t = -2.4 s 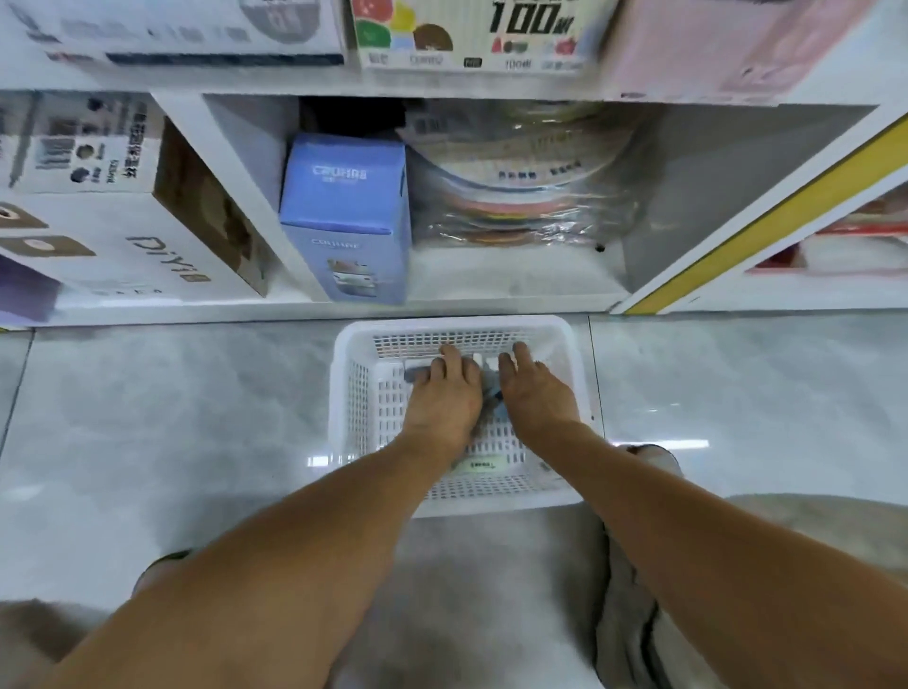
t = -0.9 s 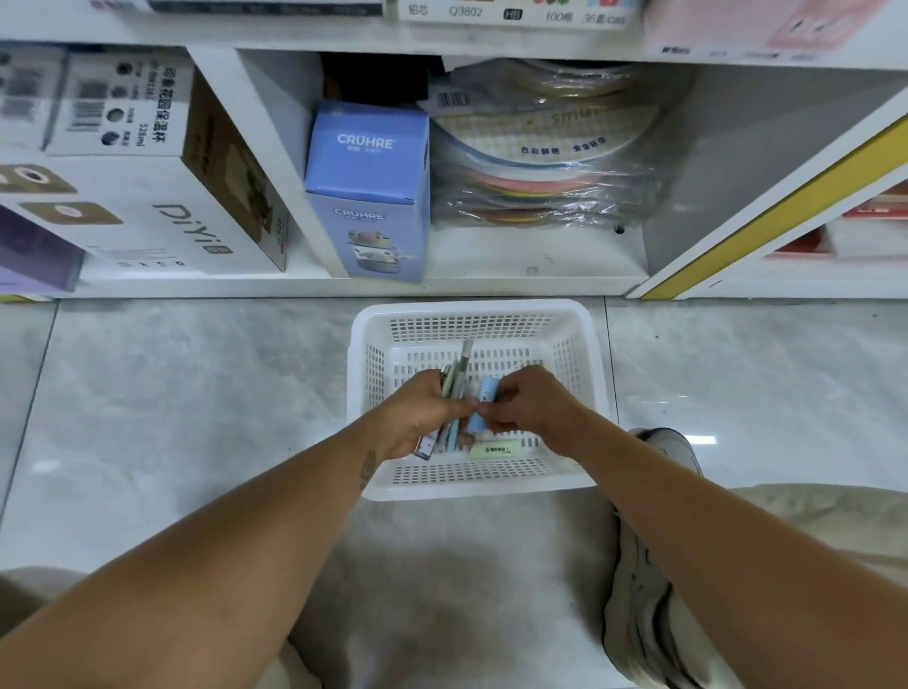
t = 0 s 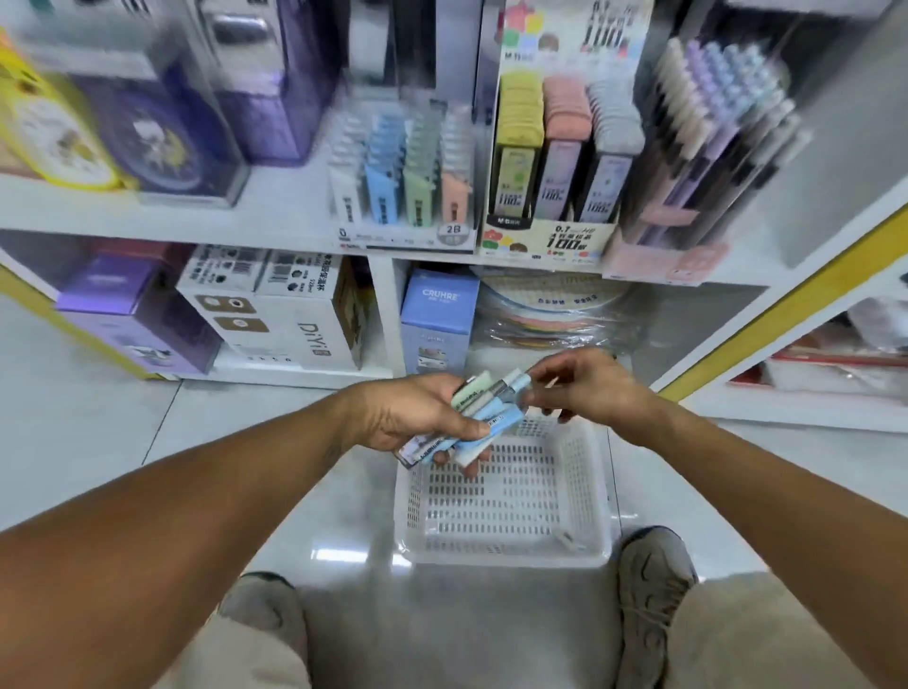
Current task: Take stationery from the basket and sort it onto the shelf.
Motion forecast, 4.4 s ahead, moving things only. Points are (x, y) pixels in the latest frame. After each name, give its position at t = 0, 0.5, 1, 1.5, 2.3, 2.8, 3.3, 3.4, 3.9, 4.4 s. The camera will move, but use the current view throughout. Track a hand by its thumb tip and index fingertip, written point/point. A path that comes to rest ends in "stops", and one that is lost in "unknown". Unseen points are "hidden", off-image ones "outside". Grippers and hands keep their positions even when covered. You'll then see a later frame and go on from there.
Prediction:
green eraser: (501, 395) (481, 175) (397, 42) (427, 88) hidden hidden hidden hidden hidden hidden
green eraser: (472, 389) (299, 79) (233, 75) (241, 71) (285, 81) (315, 63) (415, 8) (426, 49) (433, 90) (427, 93)
blue eraser: (494, 423) (368, 135) (303, 125) (316, 124) (353, 133) (358, 132) (331, 129) (335, 122) (337, 118) (336, 112)
white eraser: (474, 450) (377, 187) (312, 160) (315, 158) (347, 168) (341, 168) (332, 161) (335, 154) (334, 147) (334, 143)
light blue mechanical pencil: (482, 412) (339, 138) (275, 125) (281, 124) (317, 128) (309, 151) (301, 133) (304, 126) (302, 119) (302, 115)
grey mechanical pencil: (468, 412) (322, 153) (260, 127) (267, 125) (303, 137) (296, 135) (290, 134) (291, 127) (288, 116) (287, 115)
pencil lead refill case: (421, 448) (301, 226) (260, 200) (263, 201) (286, 214) (281, 207) (288, 195) (292, 191) (287, 180) (284, 175)
left hand: (484, 435)/(491, 435) (364, 145)/(370, 145) (296, 123)/(309, 134) (303, 123)/(313, 133) (339, 131)/(344, 137) (339, 131)/(339, 127) (321, 125)/(310, 124) (321, 123)/(313, 124) (325, 118)/(314, 116) (326, 120)/(301, 108)
right hand: (524, 402)/(526, 395) (533, 172)/(526, 154) outside/(433, 42) (464, 62)/(439, 67) (411, 47)/(395, 46) (339, 44)/(323, 25) (393, 7)/outside (401, 23)/outside (437, 88)/(435, 70) (439, 81)/(428, 70)

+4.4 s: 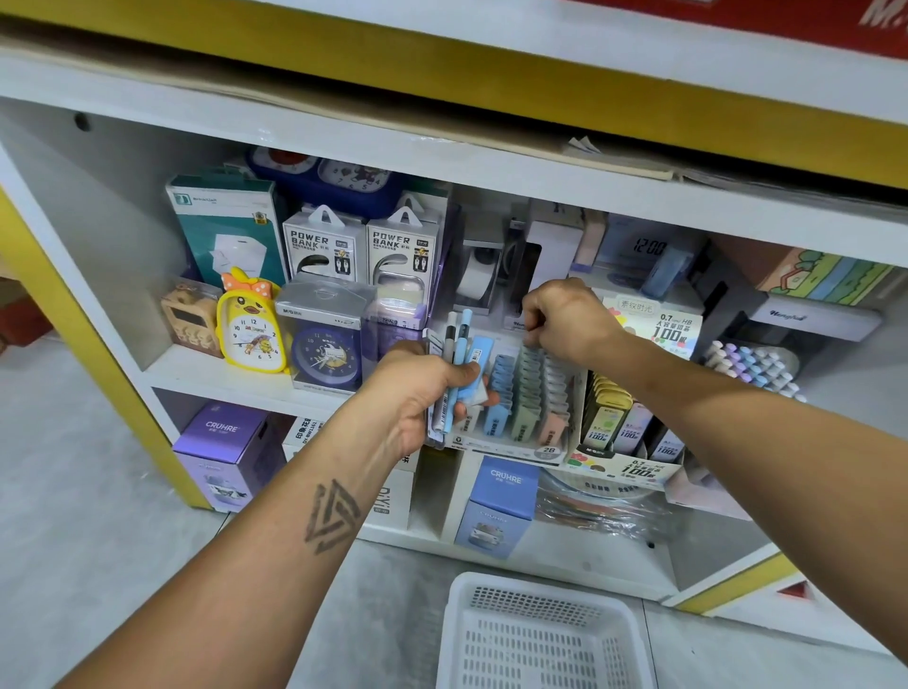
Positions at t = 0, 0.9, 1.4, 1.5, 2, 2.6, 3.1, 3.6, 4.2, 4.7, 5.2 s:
blue eraser: (477, 365) (481, 363) (477, 363) (479, 354) (484, 349) outside stops
white eraser: (477, 391) (478, 389) (474, 387) (468, 380) (454, 359) (471, 360) (481, 358) (483, 343) hidden hidden hidden
light blue mechanical pencil: (457, 369) (458, 368) (455, 364) (447, 359) (435, 343) (450, 354) (458, 354) (430, 354) (476, 360) (808, 427) (806, 450)
grey mechanical pencil: (447, 368) (448, 367) (442, 363) (436, 359) (424, 351) (437, 355) (446, 354) (420, 357) (461, 360) (667, 423) (740, 447)
pencil lead refill case: (436, 408) (437, 407) (434, 402) (431, 396) (430, 390) (434, 394) (432, 394) (412, 389) (445, 381) (637, 446) (702, 469)
left hand: (475, 376)/(456, 363) (478, 374)/(456, 358) (479, 364)/(457, 354) (469, 355)/(454, 348) (451, 338)/(441, 334) (475, 359)/(465, 343) (479, 360)/(469, 345) (446, 357)/(430, 344) (492, 364)/(489, 356) (700, 411)/(704, 424) (758, 430)/(774, 448)
right hand: (540, 337)/(537, 335) (538, 336)/(531, 336) (458, 340)/(474, 347) (480, 338)/(487, 331) (489, 343)/(478, 344) (470, 349)/(465, 327) (495, 337)/(483, 318) (492, 328)/(482, 317) (504, 316)/(480, 307) (896, 344)/(901, 346) (829, 426)/(830, 419)

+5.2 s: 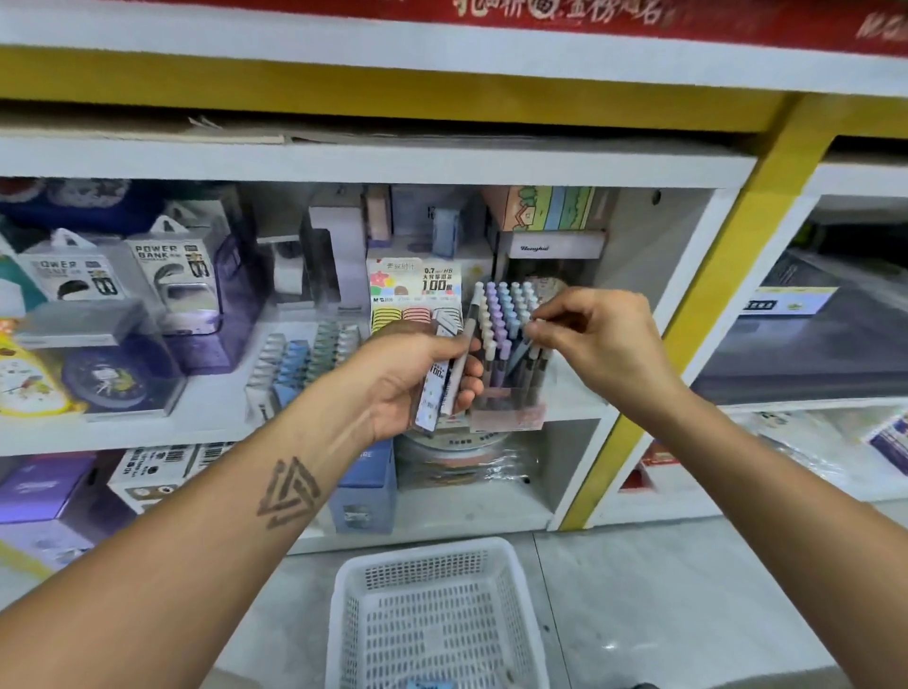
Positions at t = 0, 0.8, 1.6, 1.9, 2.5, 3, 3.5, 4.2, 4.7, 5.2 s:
light blue mechanical pencil: (519, 352) (518, 328) hidden hidden hidden hidden hidden hidden hidden hidden
grey mechanical pencil: (460, 362) (479, 366) (529, 365) (520, 370) (520, 370) (520, 374) hidden hidden hidden hidden
pencil lead refill case: (433, 389) (446, 380) (422, 379) (429, 378) (439, 376) (443, 381) (464, 361) (455, 353) (451, 372) (451, 375)
left hand: (471, 345)/(484, 356) (494, 353)/(503, 360) (457, 343)/(459, 349) (448, 351)/(451, 353) (460, 357)/(467, 355) (473, 376)/(476, 370) (463, 384)/(479, 366) (375, 387)/(401, 330) (369, 384)/(402, 339) (373, 608)/(387, 587)
right hand: (528, 327)/(532, 322) (528, 307)/(516, 308) (533, 332)/(540, 330) (527, 340)/(534, 343) (523, 346)/(531, 353) (521, 357)/(526, 362) (490, 320)/(494, 315) (457, 322)/(453, 309) (459, 349)/(451, 346) (456, 630)/(449, 627)

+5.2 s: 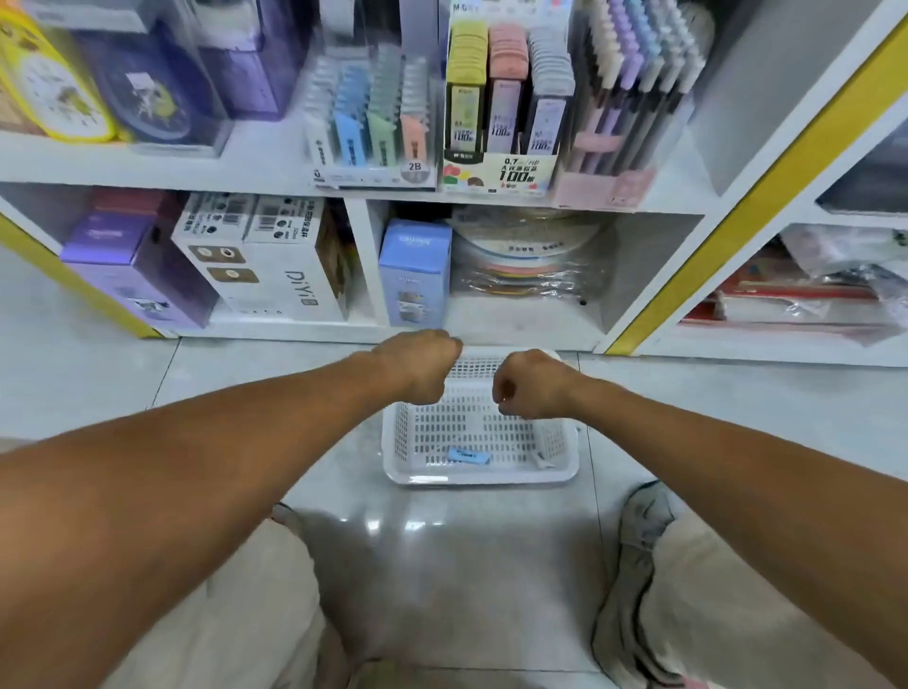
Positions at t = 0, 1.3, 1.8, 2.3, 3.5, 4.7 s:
blue eraser: (468, 456) (486, 289) (401, 49) outside (226, 14) (327, 48)
white eraser: (542, 459) (524, 295) (450, 59) outside (308, 45) hidden
left hand: (431, 375)/(444, 362) (501, 308)/(509, 301) (439, 126)/(447, 112) (285, 18)/(293, 22) (244, 80)/(266, 68) (333, 115)/(348, 96)
right hand: (508, 404)/(500, 402) (540, 298)/(532, 278) (479, 78)/(465, 42) outside (331, 40)/(316, 42) (349, 51)/(345, 45)

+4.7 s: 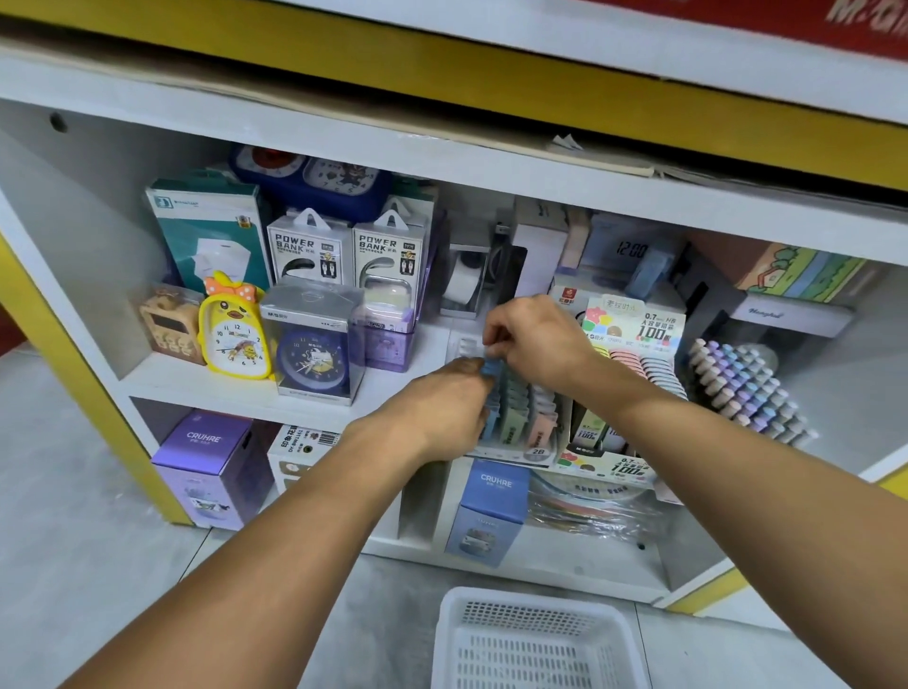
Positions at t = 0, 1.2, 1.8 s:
left hand: (480, 407)/(488, 385) (582, 360)/(573, 318) (692, 397)/(673, 354)
right hand: (490, 348)/(490, 344) (702, 344)/(679, 318) (709, 390)/(715, 346)

